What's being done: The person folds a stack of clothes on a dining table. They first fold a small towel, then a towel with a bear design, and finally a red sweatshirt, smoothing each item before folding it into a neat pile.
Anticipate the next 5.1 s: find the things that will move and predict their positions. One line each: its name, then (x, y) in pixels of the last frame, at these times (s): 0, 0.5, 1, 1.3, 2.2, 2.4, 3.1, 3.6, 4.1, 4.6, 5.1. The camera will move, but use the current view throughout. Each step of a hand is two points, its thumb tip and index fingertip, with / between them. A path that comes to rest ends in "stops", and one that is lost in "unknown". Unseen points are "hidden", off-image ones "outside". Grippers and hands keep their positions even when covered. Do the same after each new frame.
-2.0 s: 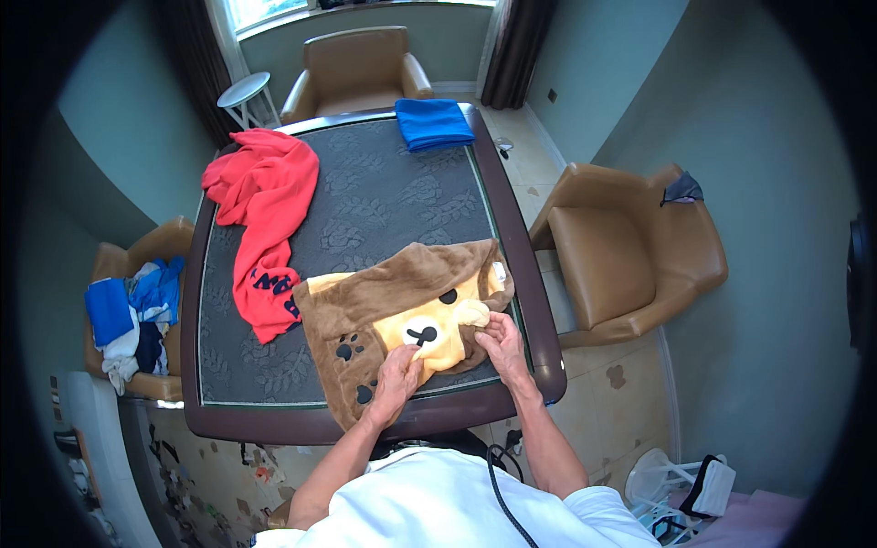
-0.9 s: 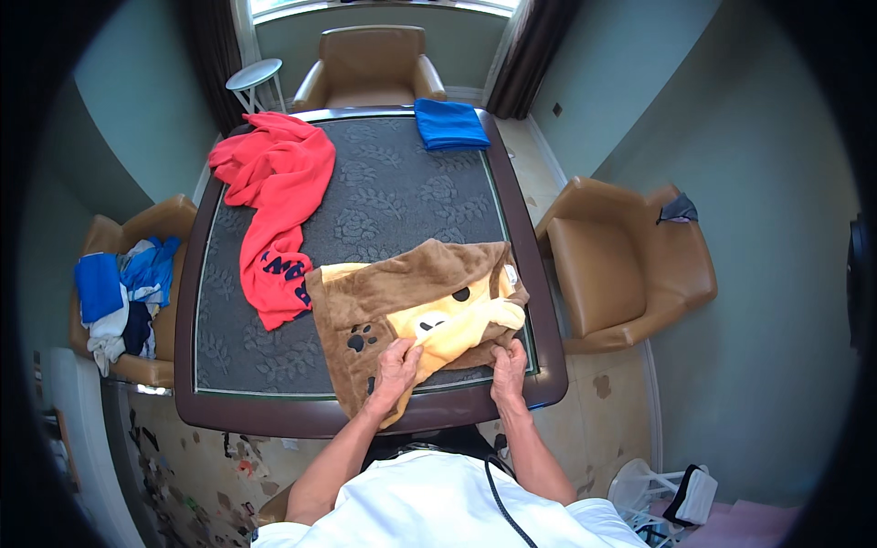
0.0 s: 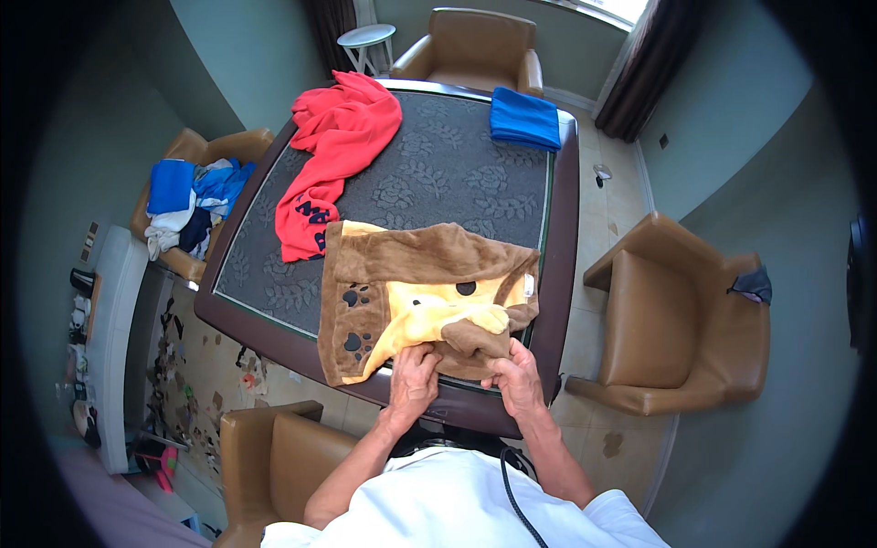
left hand: (436, 370)/(441, 354) (427, 379)/(428, 382) (462, 421)/(465, 400) (449, 416)/(454, 398) (470, 383)/(464, 366) (460, 377)/(461, 363) (455, 383)/(456, 367) (414, 378)/(415, 363) (422, 388)/(415, 363) (344, 380)/(328, 371) (318, 358)/(319, 362)
right hand: (493, 360)/(490, 341) (515, 356)/(517, 356) (497, 368)/(499, 350) (532, 372)/(535, 365) (513, 348)/(514, 344) (509, 347)/(510, 343) (540, 351)/(536, 345) (478, 383)/(479, 372) (496, 391)/(491, 385) (451, 388)/(444, 368) (465, 380)/(461, 374)

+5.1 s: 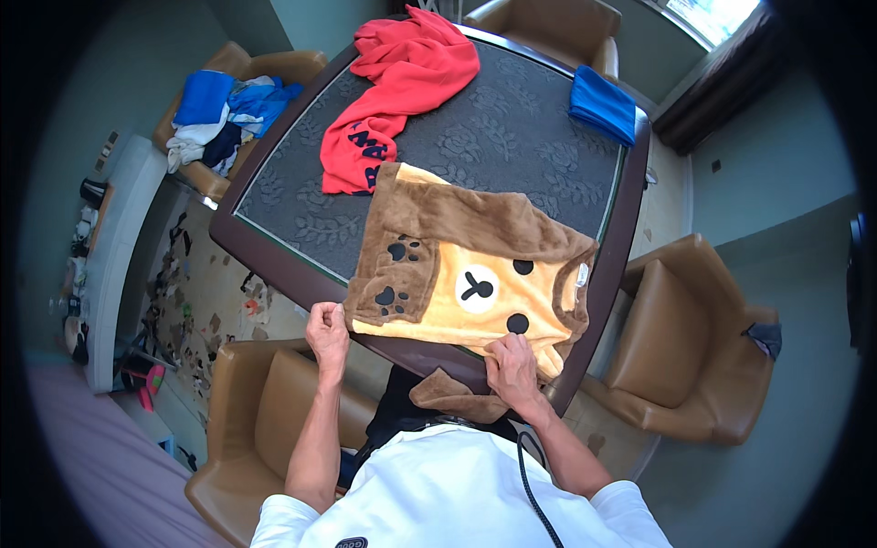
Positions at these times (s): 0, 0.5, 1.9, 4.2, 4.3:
brown and yellow fleece bear top: (469, 273) (470, 273) (485, 283) (473, 273) (473, 273)
left hand: (337, 306)/(337, 310) (363, 321)/(359, 308) (518, 411)/(520, 393) (410, 333)/(419, 321) (405, 337)/(417, 326)
right hand: (491, 358)/(490, 351) (491, 374)/(492, 371) (546, 375)/(544, 369) (549, 352)/(551, 343) (549, 354)/(551, 345)

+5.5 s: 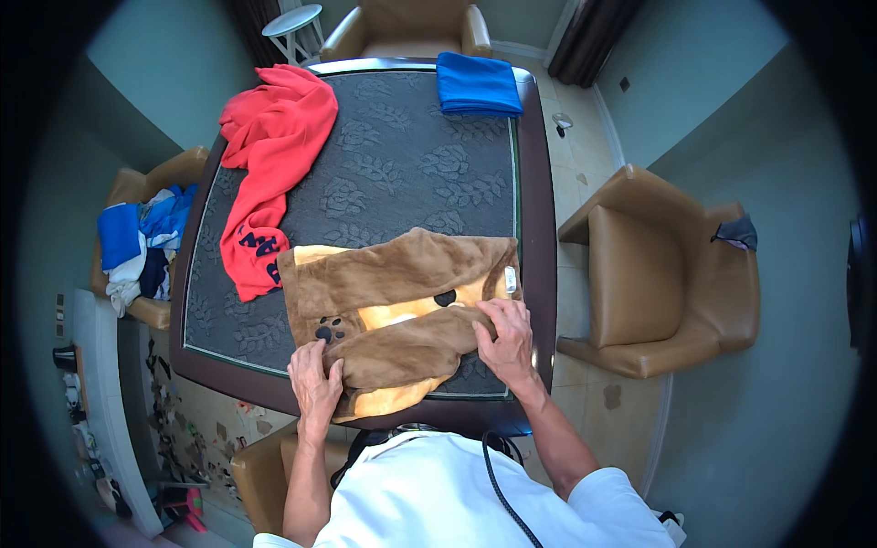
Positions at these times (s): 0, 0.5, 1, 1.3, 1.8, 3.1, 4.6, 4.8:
left hand: (337, 366)/(323, 342) (308, 366)/(285, 355) (433, 399)/(428, 375) (428, 392)/(430, 377) (433, 396)/(424, 378) (443, 391)/(435, 379) (373, 400)/(361, 379) (358, 419)/(351, 388)
right hand: (478, 326)/(479, 305) (469, 356)/(469, 338) (444, 361)/(456, 338) (454, 356)/(463, 351) (487, 365)/(492, 353) (479, 329)/(490, 320) (453, 386)/(438, 367) (464, 400)/(445, 376)

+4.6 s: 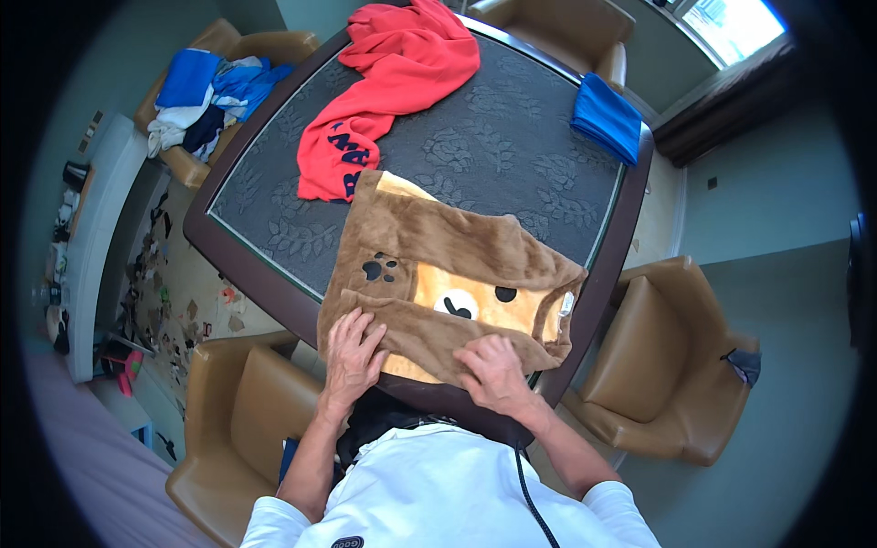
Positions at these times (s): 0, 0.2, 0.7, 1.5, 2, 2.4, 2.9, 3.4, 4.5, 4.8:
brown and yellow fleece bear top: (449, 285) (454, 285) (456, 287) (469, 241) (466, 250) (458, 246) (394, 221) (393, 220) (417, 226) (426, 247)
left hand: (381, 354)/(382, 328) (356, 365)/(368, 332) (339, 345)/(349, 319) (396, 218)/(401, 189) (404, 224)/(410, 201) (481, 320)/(494, 263) (447, 262)/(441, 244) (418, 280)/(410, 269) (421, 221)/(392, 187) (424, 240)/(421, 214)
right hand: (467, 375)/(464, 351) (468, 393)/(464, 362) (504, 371)/(492, 347) (534, 266)/(553, 250) (534, 278)/(550, 263) (534, 289)/(530, 289) (469, 212)/(465, 199) (427, 234)/(439, 212) (482, 240)/(507, 240) (487, 253)/(491, 241)

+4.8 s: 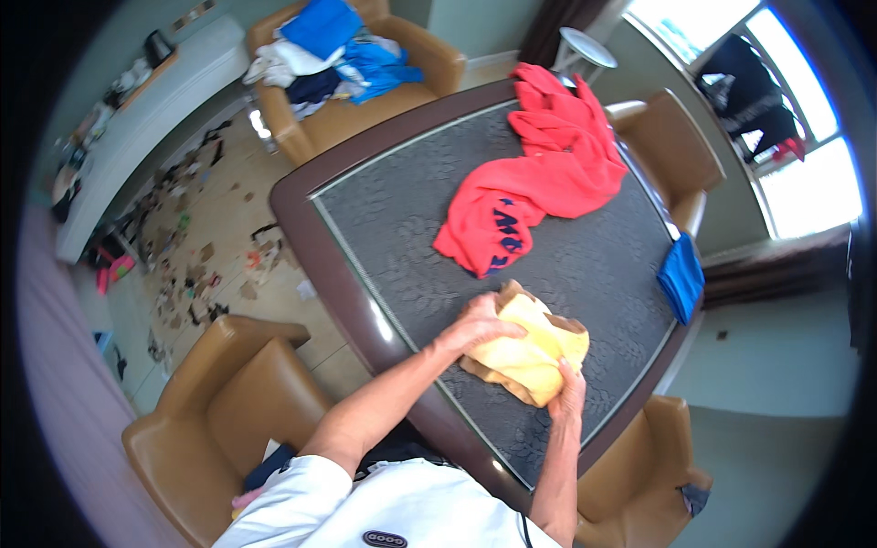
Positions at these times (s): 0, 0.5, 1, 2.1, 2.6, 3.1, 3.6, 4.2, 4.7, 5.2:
brown and yellow fleece bear top: (528, 345) (519, 396) (453, 457) (267, 452) (244, 395) (247, 389) (247, 389) (247, 389) hidden hidden
red hooded sweatshirt: (548, 175) (548, 175) (548, 175) (548, 175) (548, 175) (548, 175) (548, 175) (540, 213) (555, 216) (551, 185)
left hand: (521, 333)/(521, 305) (499, 392)/(473, 355) (435, 442)/(410, 402) (279, 453)/(265, 440) (288, 400)/(265, 399) (278, 398)/(271, 396) (368, 334)/(365, 324) (405, 313)/(390, 276) (450, 336)/(466, 320) (451, 327)/(465, 313)
right hand: (559, 360)/(560, 347) (550, 391)/(552, 358) (501, 421)/(499, 379) (301, 419)/(305, 396) (308, 384)/(315, 376) (311, 368)/(312, 364) (518, 240)/(546, 227) (445, 369)/(457, 371) (509, 354)/(516, 353) (498, 307)/(506, 286)

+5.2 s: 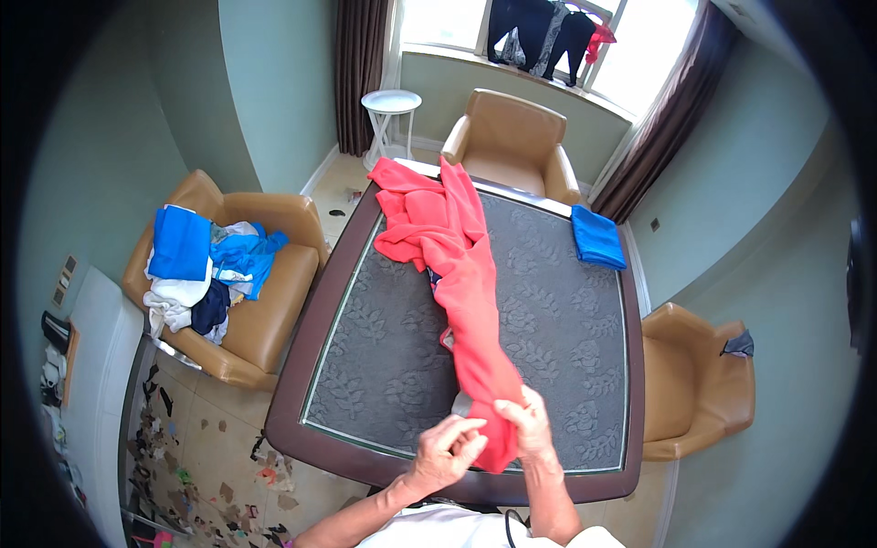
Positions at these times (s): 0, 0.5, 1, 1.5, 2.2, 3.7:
red hooded sweatshirt: (465, 290) (502, 296) (518, 309) (498, 302) (490, 307) (474, 366)
left hand: (479, 440)/(481, 424) (497, 418)/(496, 393) (551, 461)/(558, 454) (504, 417)/(503, 409) (422, 312)/(421, 304) (432, 414)/(427, 406)
right hand: (498, 404)/(491, 384) (609, 407)/(613, 400) (561, 418)/(559, 415) (571, 422)/(575, 425) (548, 405)/(560, 395) (542, 347)/(552, 351)

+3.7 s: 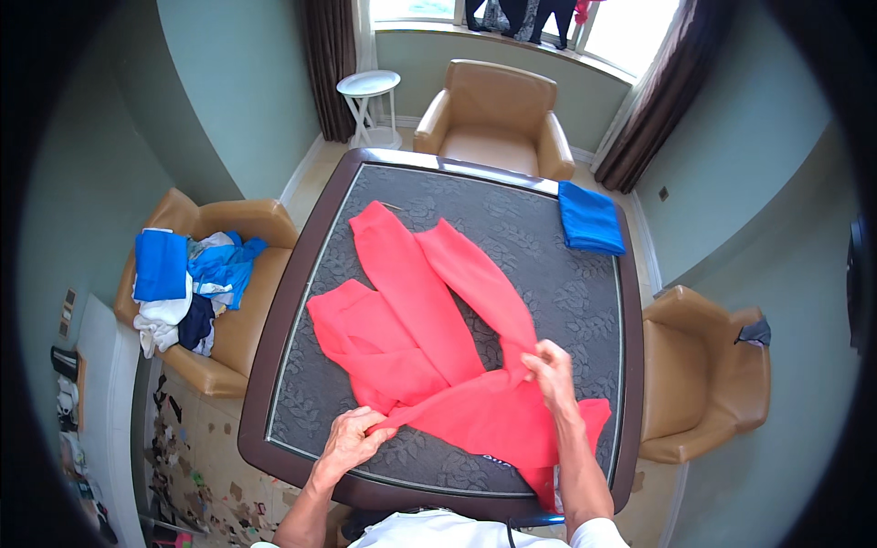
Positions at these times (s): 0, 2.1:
red hooded sweatshirt: (445, 377) (471, 331)
left hand: (392, 433)/(388, 424) (356, 370)/(346, 367)
right hand: (523, 356)/(534, 360) (502, 448)/(495, 450)

